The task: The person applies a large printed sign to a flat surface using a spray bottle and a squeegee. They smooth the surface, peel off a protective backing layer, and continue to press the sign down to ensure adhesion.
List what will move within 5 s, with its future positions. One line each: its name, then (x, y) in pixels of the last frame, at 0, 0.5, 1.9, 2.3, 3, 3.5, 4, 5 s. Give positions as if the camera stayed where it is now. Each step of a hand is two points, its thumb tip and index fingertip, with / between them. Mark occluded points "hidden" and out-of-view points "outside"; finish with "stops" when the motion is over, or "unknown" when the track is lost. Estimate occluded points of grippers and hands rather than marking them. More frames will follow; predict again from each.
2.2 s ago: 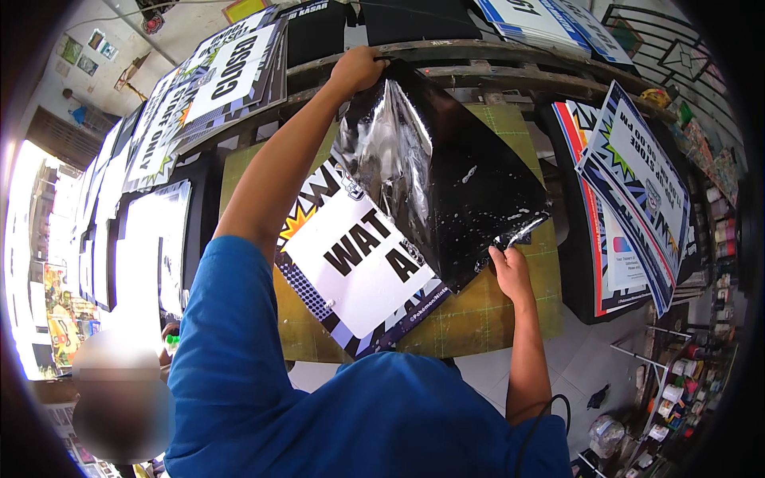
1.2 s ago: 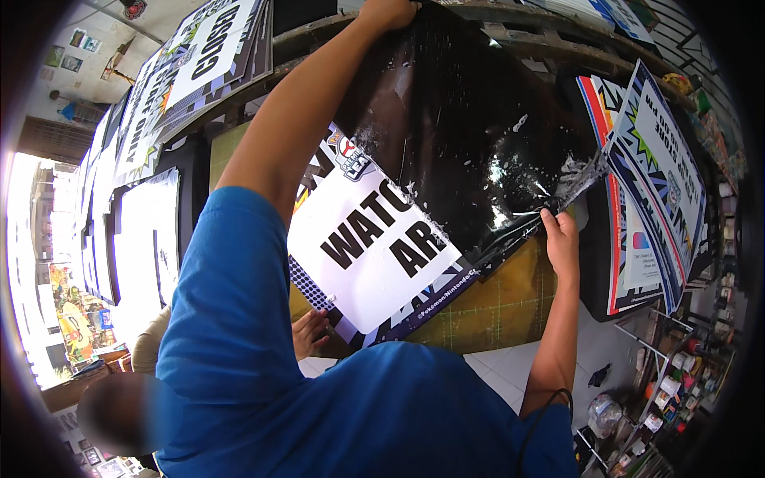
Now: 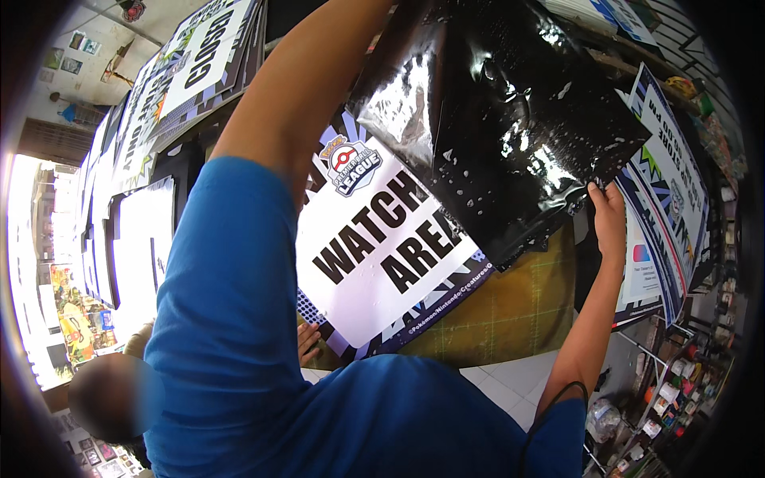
"Pop-up store line up here" vinyl sign with black back: (496, 125) (509, 112) (487, 138) (482, 152) (460, 149) (459, 154) (463, 158) (449, 177)
left hand: outside outside outside outside outside outside outside/(258, 7) (210, 39)/(216, 3)
right hand: (592, 181)/(591, 188) (622, 166)/(620, 191) (637, 241)/(634, 277) (628, 259)/(620, 287) (639, 262)/(629, 294) (637, 260)/(632, 292) (633, 266)/(623, 291) (632, 257)/(624, 287)

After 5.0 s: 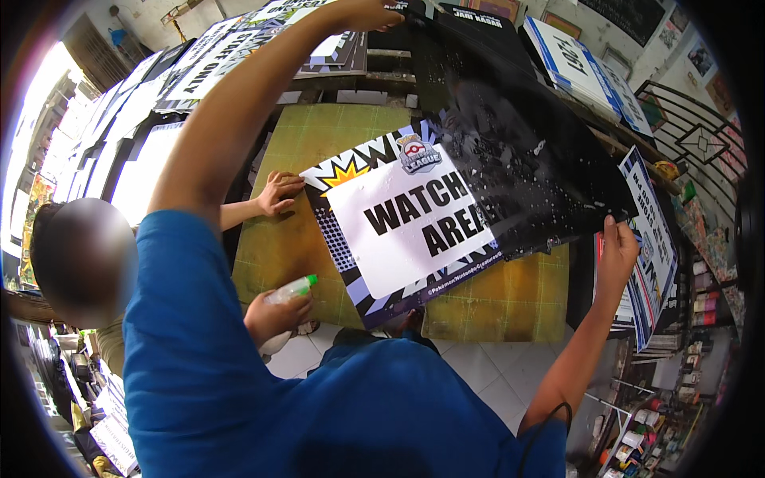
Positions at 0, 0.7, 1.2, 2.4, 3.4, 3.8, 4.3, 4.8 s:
"Pop-up store line up here" vinyl sign with black back: (514, 143) (521, 143) (515, 143) (529, 179) stops
white spray bottle with green nozzle: (280, 320) (280, 320) (280, 320) (306, 275) (337, 246) (336, 249) (334, 253) (330, 255)
left hand: (397, 18)/(403, 1) (271, 362)/(263, 351) (303, 328)/(270, 301) (305, 291)/(312, 259) (377, 195)/(365, 189) (379, 196)/(370, 191) (378, 196)/(370, 196) (371, 193)/(361, 190)
right hand: (610, 216)/(608, 241) (612, 211)/(609, 236) (613, 202)/(608, 214) (613, 176)/(610, 173) (616, 175)/(614, 173) (616, 176)/(612, 171) (617, 179)/(612, 171) (616, 180)/(614, 177)

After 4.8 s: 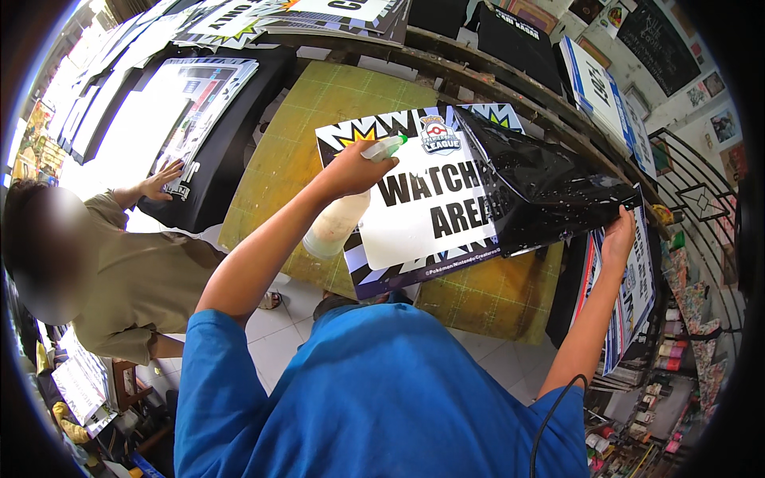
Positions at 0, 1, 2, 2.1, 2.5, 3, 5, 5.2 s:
white spray bottle with green nozzle: (339, 215) (318, 240) (291, 244) (286, 244) (267, 243) (227, 212) (188, 110) (188, 110)
left hand: (391, 162)/(379, 157) (379, 203)/(371, 193) (341, 197)/(334, 191) (335, 192)/(329, 188) (316, 185)/(307, 186) (232, 192)/(239, 173) (452, 87)/(495, 49) (546, 105)/(592, 142)
right hand: (621, 206)/(619, 203) (623, 204)/(623, 211) (622, 209)/(621, 203) (622, 207)/(620, 202) (621, 204)/(619, 208) (617, 216)/(614, 209) (555, 257)/(556, 241) (544, 260)/(545, 246)

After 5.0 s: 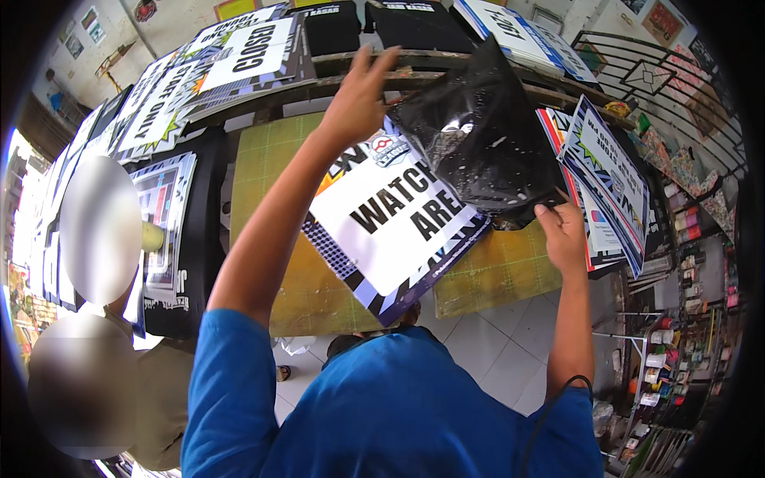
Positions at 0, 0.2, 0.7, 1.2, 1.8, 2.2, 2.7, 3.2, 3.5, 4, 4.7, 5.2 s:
"Pop-up store line up here" vinyl sign with black back: (480, 143) (494, 151) (517, 150) (504, 160) (501, 152) (495, 139) (488, 129) (481, 128) (482, 126) (483, 129) (483, 134) (482, 136)
small black squeegee: (515, 221) (515, 221) (515, 221) (515, 202) (521, 200) (538, 158) (440, 128) (424, 144) (423, 149) (447, 134) (445, 145) (413, 162)
left hand: (373, 101)/(395, 48) (464, 75)/(522, 87) (459, 102)/(482, 105) (442, 96)/(457, 95) (437, 99)/(452, 97) (433, 110)/(444, 106) (437, 106)/(442, 102) (427, 109)/(433, 102) (430, 108)/(435, 103) (427, 109)/(434, 101) (422, 114)/(435, 106) (423, 116)/(434, 108)
right hand: (537, 208)/(532, 193) (529, 217)/(523, 204) (519, 224)/(513, 208) (518, 208)/(529, 202) (520, 208)/(531, 207) (540, 167)/(540, 164) (451, 127)/(453, 129) (439, 139)/(442, 140) (437, 145)/(440, 147) (449, 143)/(455, 146) (447, 151)/(450, 157) (427, 160)/(431, 164)

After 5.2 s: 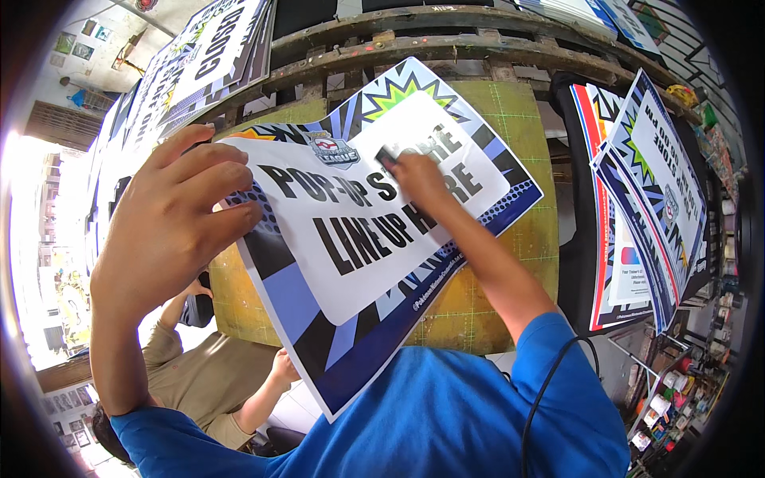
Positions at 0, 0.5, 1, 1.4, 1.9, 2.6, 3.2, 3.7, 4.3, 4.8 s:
"Pop-up store line up here" vinyl sign with black back: (365, 209) (364, 195) (353, 187) (347, 180) (344, 183) (352, 182) (373, 197) (382, 211) (389, 216) (381, 222)
small black squeegee: (388, 160) (401, 123) (417, 88) (392, 90) (341, 122) (343, 120) (449, 113) (468, 150) (451, 186) (476, 176)
left hand: (228, 225)/(237, 212) (236, 230)/(240, 214) (238, 232)/(239, 221) (241, 233)/(239, 218) (236, 232)/(240, 220) (249, 225)/(253, 213) (243, 231)/(248, 216) (239, 232)/(245, 221) (234, 234)/(241, 221) (233, 239)/(237, 229)
right hand: (401, 160)/(410, 164) (406, 135)/(413, 140) (412, 104)/(418, 108) (390, 101)/(396, 104) (353, 121)/(358, 126) (358, 115)/(366, 120) (443, 125)/(451, 134) (471, 158)/(479, 164) (460, 194)/(466, 198) (471, 186)/(477, 193)

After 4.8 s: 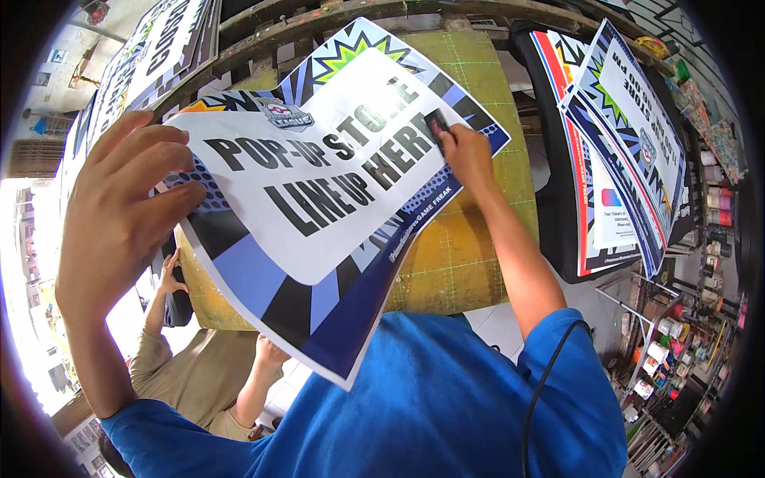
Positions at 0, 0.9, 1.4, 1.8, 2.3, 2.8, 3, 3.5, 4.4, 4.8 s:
"Pop-up store line up here" vinyl sign with black back: (332, 167) (337, 166) (326, 171) (327, 166) (325, 161) (322, 155) (306, 141) (302, 133) (343, 180) (344, 185)
small black squeegee: (438, 127) (352, 161) (356, 130) (336, 147) (316, 139) (301, 122) (339, 57) (329, 57) (398, 194) (431, 176)
left hand: (181, 208)/(182, 194) (191, 209)/(194, 195) (197, 218)/(199, 201) (186, 222)/(196, 196) (194, 212)/(200, 194) (207, 224)/(226, 195) (218, 229)/(223, 200) (227, 222)/(230, 197) (215, 213)/(225, 195) (213, 216)/(221, 202)
right hand: (434, 136)/(440, 144) (366, 162)/(375, 166) (362, 137)/(373, 144) (344, 150)/(356, 154) (324, 140)/(337, 143) (309, 121)/(320, 125) (333, 64)/(343, 68) (321, 66)/(328, 72) (412, 197)/(420, 202) (447, 179)/(451, 182)

